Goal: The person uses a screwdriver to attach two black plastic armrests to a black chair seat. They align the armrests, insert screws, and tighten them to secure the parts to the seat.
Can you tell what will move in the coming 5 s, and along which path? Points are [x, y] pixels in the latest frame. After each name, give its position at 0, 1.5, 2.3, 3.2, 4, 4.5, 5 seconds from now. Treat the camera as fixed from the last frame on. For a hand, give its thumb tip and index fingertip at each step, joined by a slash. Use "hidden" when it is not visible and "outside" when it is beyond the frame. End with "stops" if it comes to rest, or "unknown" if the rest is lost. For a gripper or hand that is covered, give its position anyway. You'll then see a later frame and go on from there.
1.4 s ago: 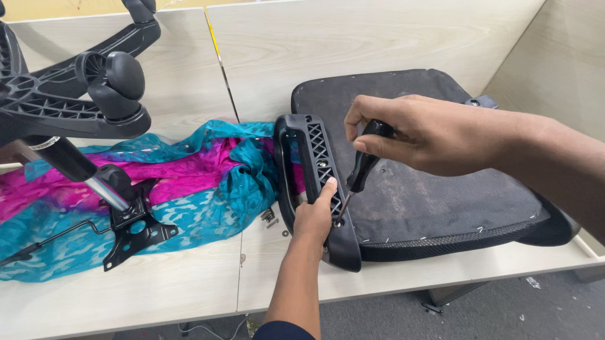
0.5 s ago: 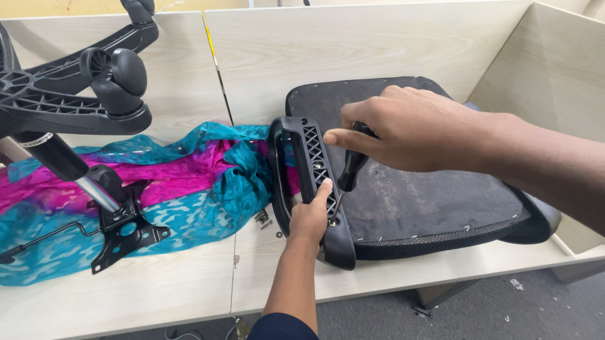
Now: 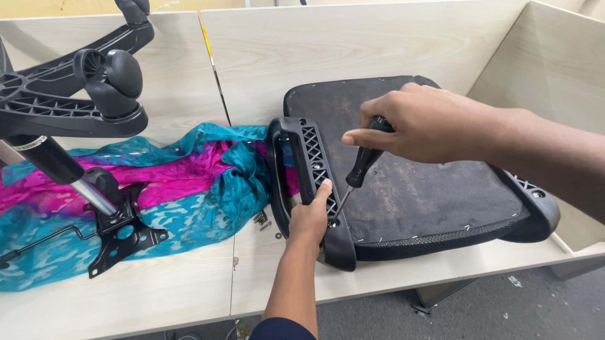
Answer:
black-handled screwdriver: [359, 171] [360, 171] [352, 172] [359, 175] [371, 175] [356, 176] [354, 175]
small metal screw: [333, 224] [331, 222] [328, 221] [335, 224] [357, 224] [341, 223] [332, 224]
left hand: [329, 182]/[316, 206] [328, 181]/[315, 209] [328, 173]/[317, 192] [327, 171]/[310, 200] stops
right hand: [359, 142]/[382, 140] [373, 136]/[385, 144] [353, 151]/[351, 135] [362, 160]/[353, 141] [360, 147]/[365, 143] [337, 145]/[350, 147] [342, 139]/[362, 140]

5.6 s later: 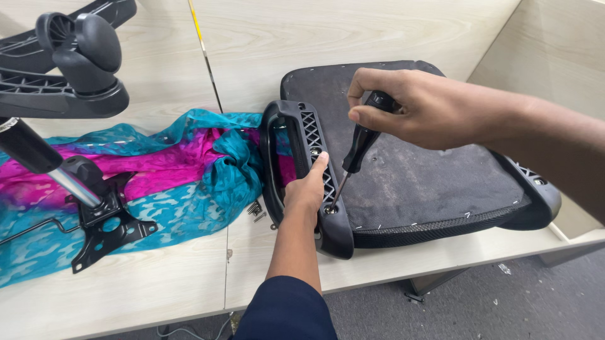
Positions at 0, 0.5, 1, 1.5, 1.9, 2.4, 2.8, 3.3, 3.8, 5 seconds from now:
black-handled screwdriver: [356, 154] [358, 157] [364, 160] [372, 160] [359, 163] [370, 165] [375, 164] [381, 163] [384, 167] [369, 167]
right hand: [360, 118]/[367, 117] [354, 122]/[370, 128] [364, 134]/[373, 132] [355, 148]/[415, 161] [360, 167]/[369, 159] [350, 158]/[410, 169] [369, 161]/[410, 168] [385, 176]/[373, 164] [374, 170]/[405, 178] [364, 164]/[408, 168]

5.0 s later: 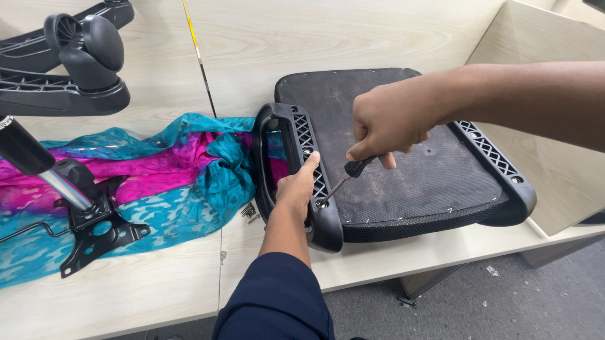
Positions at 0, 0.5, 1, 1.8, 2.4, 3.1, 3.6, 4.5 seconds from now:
black-handled screwdriver: [359, 162] [349, 164] [356, 153] [352, 151] [344, 148] [355, 146] [352, 145] [350, 147]
left hand: [317, 153]/[301, 181] [320, 154]/[300, 180] [321, 153]/[302, 178] [319, 153]/[302, 175] [322, 155]/[305, 177] [320, 153]/[302, 174] [320, 150]/[304, 175] [312, 145]/[306, 167]
right hand: [354, 159]/[395, 163] [352, 158]/[355, 156] [356, 128]/[367, 118] [349, 137]/[356, 113] [348, 119]/[363, 114] [359, 109]/[370, 107] [351, 116]/[369, 109] [340, 111]/[347, 97]

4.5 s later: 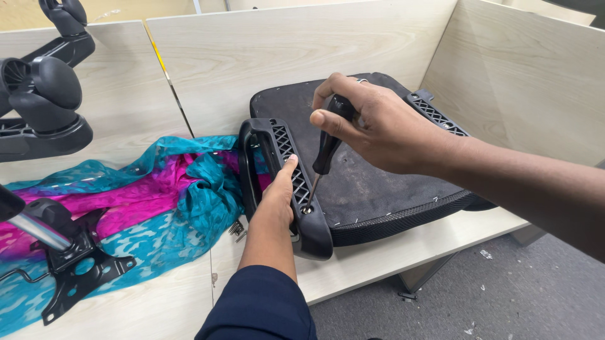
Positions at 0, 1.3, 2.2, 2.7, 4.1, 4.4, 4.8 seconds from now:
black-handled screwdriver: [325, 154] [314, 152] [314, 155] [323, 156] [310, 162] [307, 165] [314, 162]
right hand: [310, 120]/[316, 106] [310, 121]/[306, 98] [327, 124]/[312, 94] [326, 126]/[324, 100] [317, 149]/[294, 91] [297, 158]/[276, 105] [306, 139]/[295, 107]

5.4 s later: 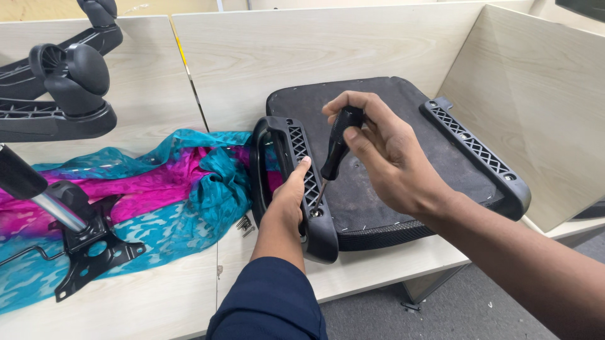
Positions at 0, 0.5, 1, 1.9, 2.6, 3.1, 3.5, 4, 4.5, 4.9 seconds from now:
black-handled screwdriver: [334, 161] [339, 161] [335, 159] [333, 161] [341, 160] [365, 147] [365, 171] [337, 222] [334, 216] [326, 216]
right hand: [347, 133]/[333, 109] [339, 143]/[343, 102] [340, 140]/[331, 88] [339, 137]/[323, 106] [347, 139]/[338, 94] [372, 121]/[378, 83] [345, 180]/[344, 181] [332, 232]/[319, 216] [324, 221]/[339, 226] [324, 226]/[334, 227]

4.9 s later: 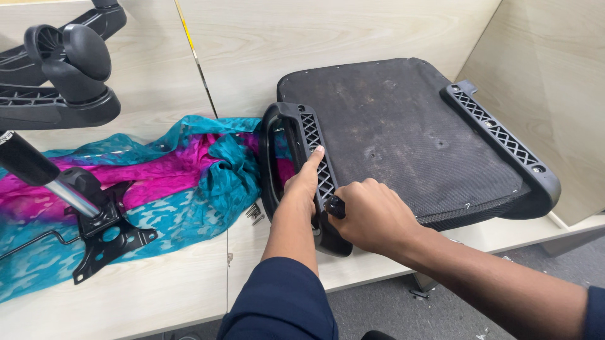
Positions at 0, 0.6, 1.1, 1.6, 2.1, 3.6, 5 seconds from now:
black-handled screwdriver: [337, 207] [387, 230] [381, 235] [386, 237] [378, 238] [377, 181] [358, 160]
small metal screw: [328, 205] [324, 203] hidden hidden hidden hidden [305, 159]
right hand: [335, 217]/[345, 219] [326, 205]/[345, 219] [328, 204]/[341, 214] [327, 208]/[343, 219] [327, 205]/[341, 217] [326, 163]/[335, 170] [311, 145]/[313, 152]

